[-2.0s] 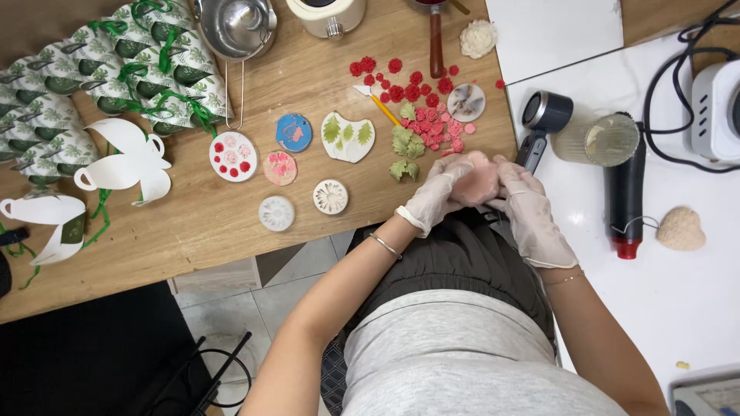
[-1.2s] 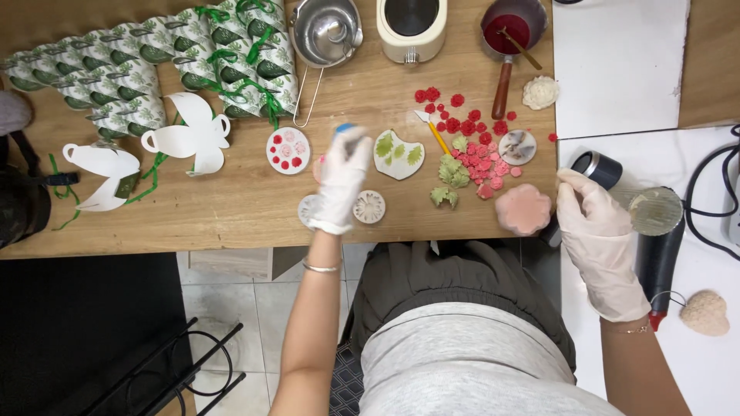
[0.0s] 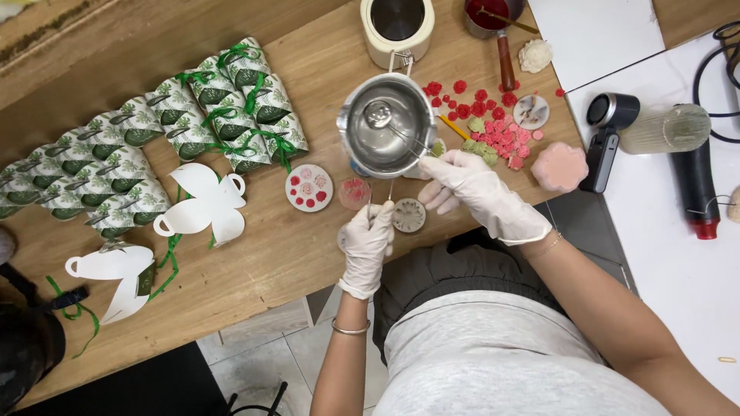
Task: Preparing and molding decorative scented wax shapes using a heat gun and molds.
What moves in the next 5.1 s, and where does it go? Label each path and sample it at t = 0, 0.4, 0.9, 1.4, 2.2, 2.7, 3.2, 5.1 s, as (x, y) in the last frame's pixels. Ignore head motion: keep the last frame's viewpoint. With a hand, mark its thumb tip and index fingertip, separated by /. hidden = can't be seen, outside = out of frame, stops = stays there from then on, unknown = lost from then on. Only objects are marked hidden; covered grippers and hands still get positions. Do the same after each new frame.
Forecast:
steel melting pot with wire handle: (387, 125) (428, 137) (448, 142) (453, 149) (465, 144) (426, 149) (342, 180) (389, 246)
small metal spoon: (386, 120) (415, 129) (452, 146) (456, 164) (507, 121) (532, 98) hidden hidden
left hand: (389, 204)/(391, 219) (416, 217)/(416, 229) (432, 218)/(422, 232) (434, 221)/(426, 233) (456, 220)/(460, 234) (414, 227)/(416, 242) (300, 254)/(297, 270) (360, 293)/(357, 299)
right hand: (429, 159)/(426, 176) (443, 146)/(443, 156) (510, 166)/(496, 137) (511, 197)/(506, 166) (578, 140)/(548, 144) (565, 116)/(551, 116) unknown

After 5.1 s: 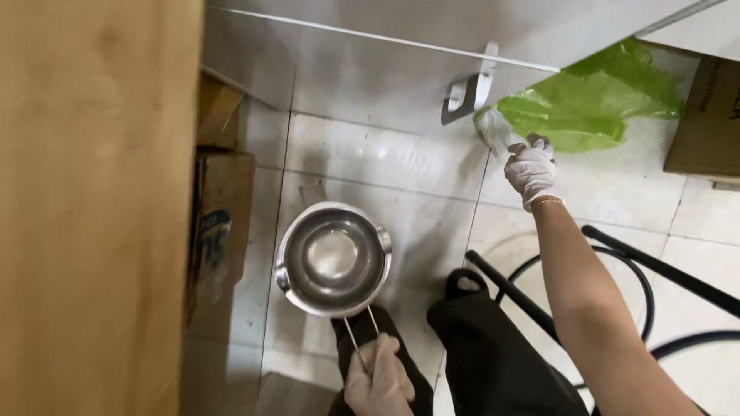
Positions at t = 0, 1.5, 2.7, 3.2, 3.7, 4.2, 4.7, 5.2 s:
steel melting pot with wire handle: (334, 259) (408, 261) hidden hidden hidden hidden hidden hidden
crumpled white tissue: (498, 131) (526, 167) outside hidden hidden hidden hidden hidden
left hand: (384, 339)/(391, 349) (442, 342)/(446, 351) unknown
right hand: (512, 161)/(509, 150) (536, 177)/(541, 180) outside unknown

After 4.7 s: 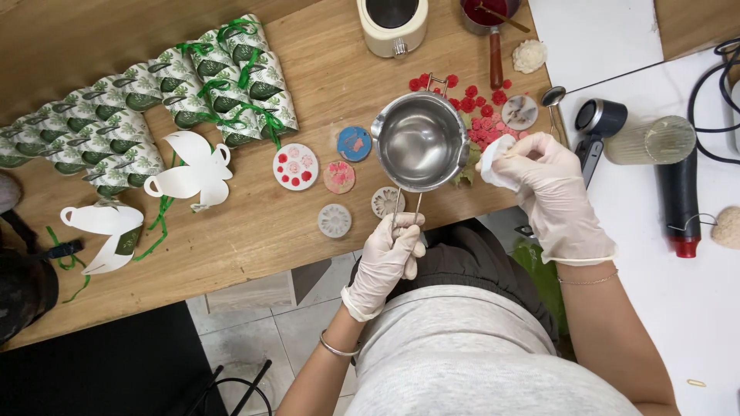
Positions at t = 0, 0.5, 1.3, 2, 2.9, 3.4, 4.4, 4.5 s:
steel melting pot with wire handle: (421, 141) (418, 135) (438, 148) (406, 164) (413, 155) (455, 143) (411, 153) (412, 156)
crumpled white tissue: (498, 161) (447, 153) (447, 126) (414, 144) (428, 182) (436, 207) (387, 203) (397, 207)
left hand: (414, 227)/(420, 222) (402, 221)/(417, 219) (435, 218)/(442, 230) (406, 226)/(407, 248) (397, 222)/(394, 220) (415, 217)/(416, 216) (395, 217)/(402, 239) (396, 225)/(402, 246)
right hand: (501, 157)/(517, 150) (446, 144)/(452, 137) (424, 135)/(424, 132) (416, 149)/(412, 138) (428, 164)/(427, 158) (439, 184)/(439, 168) (395, 210)/(383, 199) (407, 211)/(394, 200)

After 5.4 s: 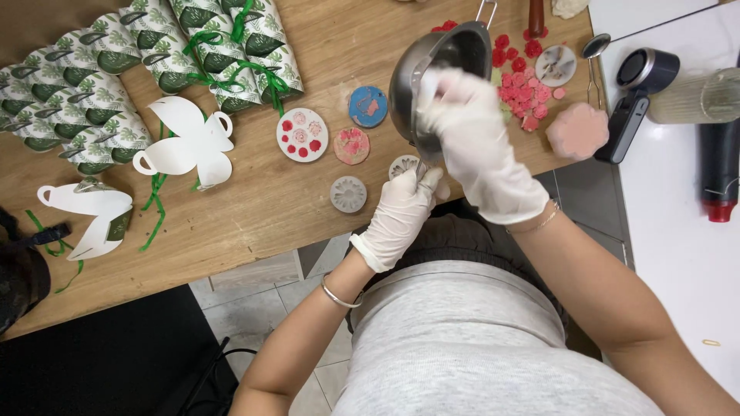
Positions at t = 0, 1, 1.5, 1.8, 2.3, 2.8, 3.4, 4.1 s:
steel melting pot with wire handle: (439, 88) (378, 135) (409, 110) (486, 111) (570, 112) (575, 79) (598, 75) (637, 105)
crumpled white tissue: (430, 88) (636, 46) (596, 2) (662, 16) (662, 16) (662, 16) (662, 16) hidden
black heat gun with red nozzle: (720, 158) (720, 158) (720, 158) (720, 158) (728, 173) outside outside outside
left hand: (440, 164)/(443, 183) (380, 188)/(387, 211) (418, 173)/(426, 194) (491, 183)/(493, 203) (570, 189)/(569, 209) (561, 153)/(558, 178) (566, 146)/(562, 173) (602, 171)/(594, 200)
right hand: (417, 110)/(423, 112) (652, 36)/(658, 40) (622, 8)/outside outside (718, 141)/outside outside outside outside

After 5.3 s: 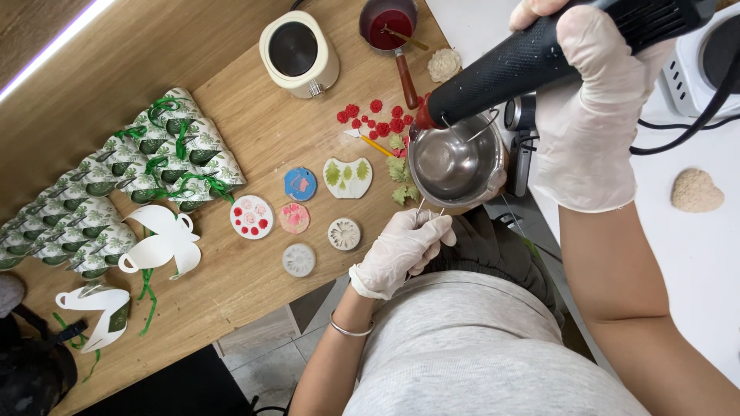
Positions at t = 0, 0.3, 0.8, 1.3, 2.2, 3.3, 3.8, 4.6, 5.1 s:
steel melting pot with wire handle: (454, 158) (444, 143) (441, 135) (442, 130) (439, 128) (437, 132) (439, 138) (437, 141) (431, 141)
black heat gun with red nozzle: (538, 60) (541, 60) (522, 89) (520, 85) (521, 83) (511, 88) (516, 86) (508, 90) (498, 91)
left hand: (448, 217)/(446, 243) (434, 201)/(441, 231) (432, 195)/(437, 227) (433, 194)/(438, 225) (429, 191)/(435, 225) (424, 205)/(423, 234) (426, 212)/(422, 242) (422, 219)/(415, 246) (421, 221)/(414, 245)
right hand: (563, 30)/(571, 23) (562, 34)/(570, 25) (533, 89)/(558, 45) (541, 87)/(565, 40) (540, 91)/(556, 53) (562, 82)/(554, 63) (571, 78)/(557, 67) (576, 54)/(564, 68) (563, 52)/(559, 71)

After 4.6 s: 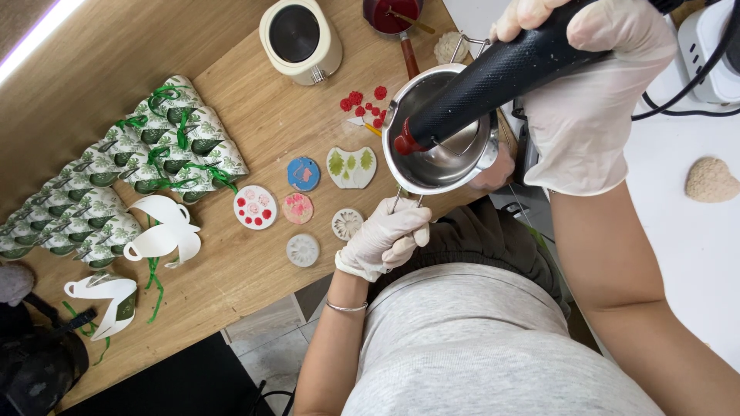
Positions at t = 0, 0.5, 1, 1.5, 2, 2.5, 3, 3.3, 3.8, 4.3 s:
steel melting pot with wire handle: (439, 128) (433, 128) (439, 129) (436, 130) (428, 130) (420, 129) (414, 126) (412, 122) stops
black heat gun with red nozzle: (515, 72) (504, 74) (500, 80) (502, 81) (501, 86) (503, 88) (505, 85) (506, 81) (511, 74) (519, 67)
left hand: (424, 209)/(417, 237) (423, 212)/(416, 236) (427, 213)/(419, 235) (431, 212)/(423, 231) (433, 203)/(429, 223) (429, 198)/(426, 218) (425, 197)/(420, 203) (416, 194)/(411, 186) (414, 194)/(406, 195) (418, 195)/(404, 205)
right hand: (590, 31)/(576, 47) (575, 29)/(571, 50) (552, 18)/(569, 51) (582, 26)/(571, 49) (577, 22)/(564, 56) (541, 53)/(550, 62) (565, 47)/(561, 67) (531, 91)/(555, 68) (567, 59)/(575, 56) (590, 24)/(598, 43)

